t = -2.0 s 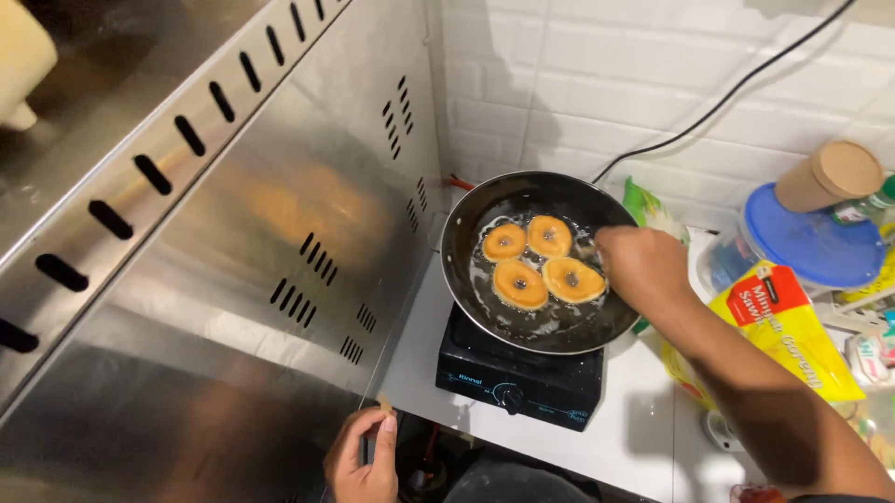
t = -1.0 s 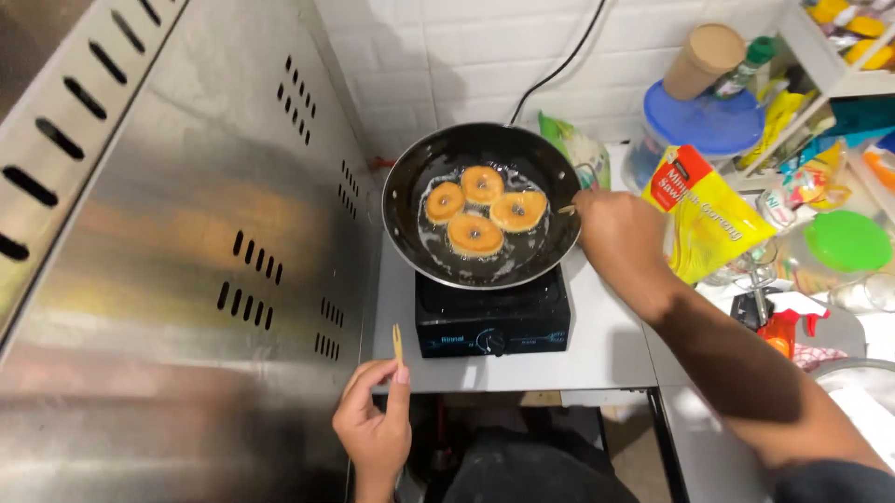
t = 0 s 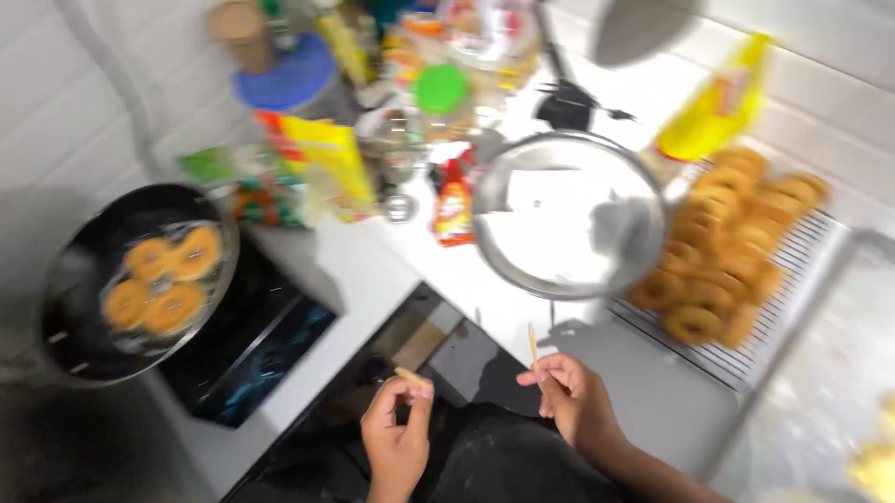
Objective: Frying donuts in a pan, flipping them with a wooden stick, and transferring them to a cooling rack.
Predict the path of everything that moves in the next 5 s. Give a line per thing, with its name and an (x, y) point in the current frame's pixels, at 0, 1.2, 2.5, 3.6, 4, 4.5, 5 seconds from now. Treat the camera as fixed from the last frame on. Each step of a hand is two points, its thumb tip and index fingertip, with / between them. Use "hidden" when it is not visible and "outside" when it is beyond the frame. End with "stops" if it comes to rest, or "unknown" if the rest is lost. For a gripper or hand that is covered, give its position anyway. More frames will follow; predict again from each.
wooden stick: (533, 347) (658, 425) (388, 268) (395, 263) (388, 261) (436, 249) (511, 297)
wooden stick: (411, 377) (659, 420) (386, 267) (393, 263) (387, 261) (435, 250) (510, 297)
white paper towel sheet: (557, 203) (557, 203) (588, 163) (558, 209) (557, 203) (559, 212) (559, 212)
left hand: (425, 388)/(423, 399) (671, 444)/(668, 456) (395, 273)/(396, 285) (402, 271)/(402, 280) (396, 269)/(400, 280) (448, 262)/(444, 270) (527, 312)/(522, 313)
right hand: (540, 372)/(532, 378) (693, 467)/(684, 451) (592, 154)/(589, 144) (551, 232)/(550, 183) (547, 240)/(545, 191) (575, 334)/(584, 306) outside

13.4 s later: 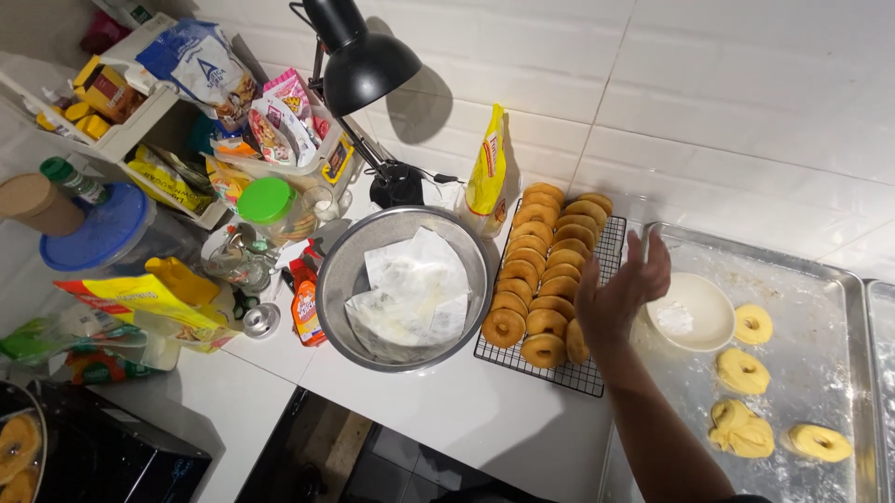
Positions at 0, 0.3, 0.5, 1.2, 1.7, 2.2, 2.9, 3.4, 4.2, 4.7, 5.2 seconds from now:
large oval golden donut: (17, 489) (17, 489) (17, 489) (17, 489) (17, 489) (17, 489) (17, 489) (17, 489) outside outside outside
teardrop-shaped golden donut: (15, 444) (15, 444) (15, 444) (15, 444) (15, 444) (15, 444) (15, 444) (15, 444) outside outside outside
right hand: (591, 259)/(629, 232) (460, 458)/(476, 428) outside outside outside outside outside outside outside outside outside

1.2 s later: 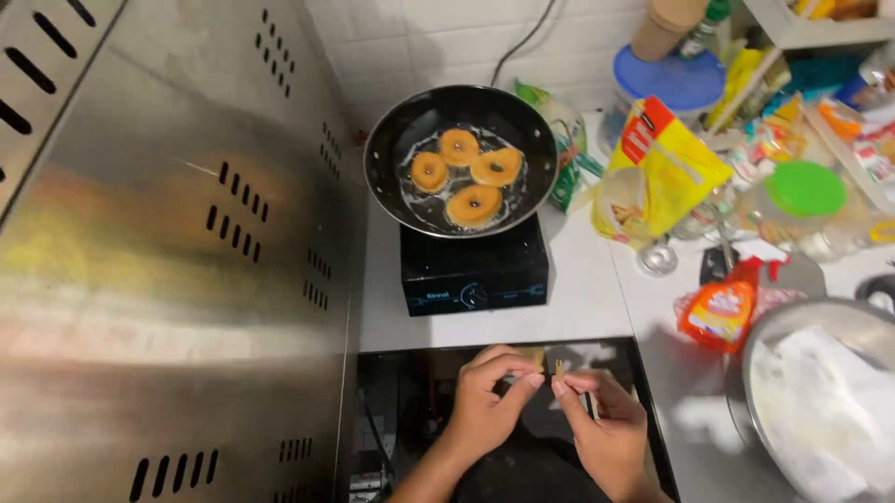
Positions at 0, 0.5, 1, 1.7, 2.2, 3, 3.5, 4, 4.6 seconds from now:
wooden stick: (559, 370) (499, 145) (453, 167) (452, 147) (452, 131) (468, 194) hidden hidden (568, 412)
wooden stick: (537, 361) (379, 313) (349, 357) (350, 354) (350, 357) (351, 350) (345, 374) (364, 388) (478, 501)
large oval golden donut: (474, 205) (474, 205) (474, 205) (474, 205) (474, 205) (463, 203) (440, 199) stops
small golden donut: (428, 170) (428, 170) (428, 170) (423, 147) (429, 152) (429, 160) stops
left hand: (539, 372)/(541, 374) (382, 323)/(384, 321) (358, 366)/(356, 366) (358, 364)/(359, 364) (359, 369)/(361, 367) (359, 361)/(360, 359) (353, 383)/(356, 381) (370, 402)/(370, 404) outside
right hand: (561, 386)/(559, 386) (527, 142)/(524, 138) (473, 163)/(483, 168) (464, 138)/(472, 146) (469, 124)/(469, 127) (473, 183)/(479, 178) (475, 141)/(482, 144) (526, 181)/(537, 182) (580, 460)/(577, 447)

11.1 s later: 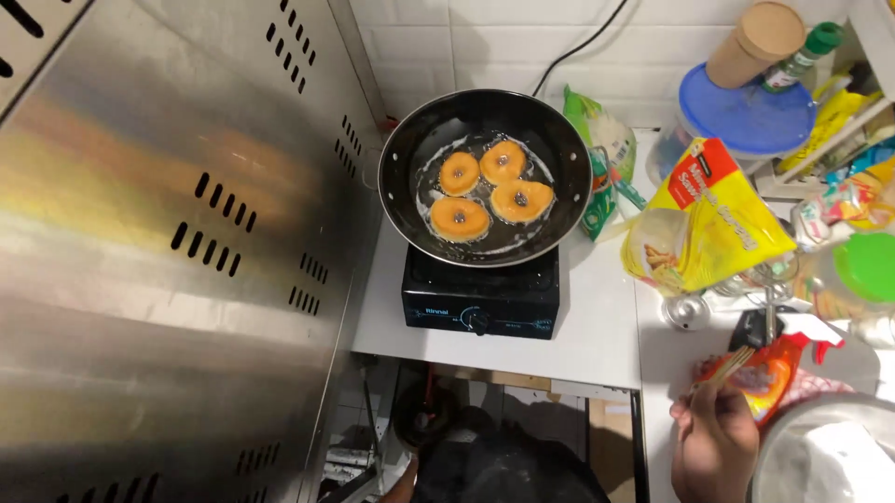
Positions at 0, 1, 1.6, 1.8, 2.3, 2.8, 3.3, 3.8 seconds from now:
wooden stick: (724, 372) (522, 290) (523, 194) (518, 194) (465, 212) (467, 220) (468, 230) (465, 220)
wooden stick: (722, 369) (423, 325) (334, 349) (328, 349) (329, 336) (309, 347) stops
large oval golden donut: (459, 218) (459, 218) (459, 218) (459, 218) (456, 224) (463, 227) (460, 244) (455, 235)
teardrop-shaped golden donut: (522, 200) (522, 200) (501, 198) (496, 199) (445, 201) (445, 201) (445, 201) hidden
right hand: (707, 386)/(700, 403) (539, 294)/(535, 298) (555, 188)/(556, 188) (548, 186)/(547, 188) (492, 196)/(497, 197) (490, 198)/(491, 207) (476, 218)/(479, 224) (498, 193)/(491, 205)

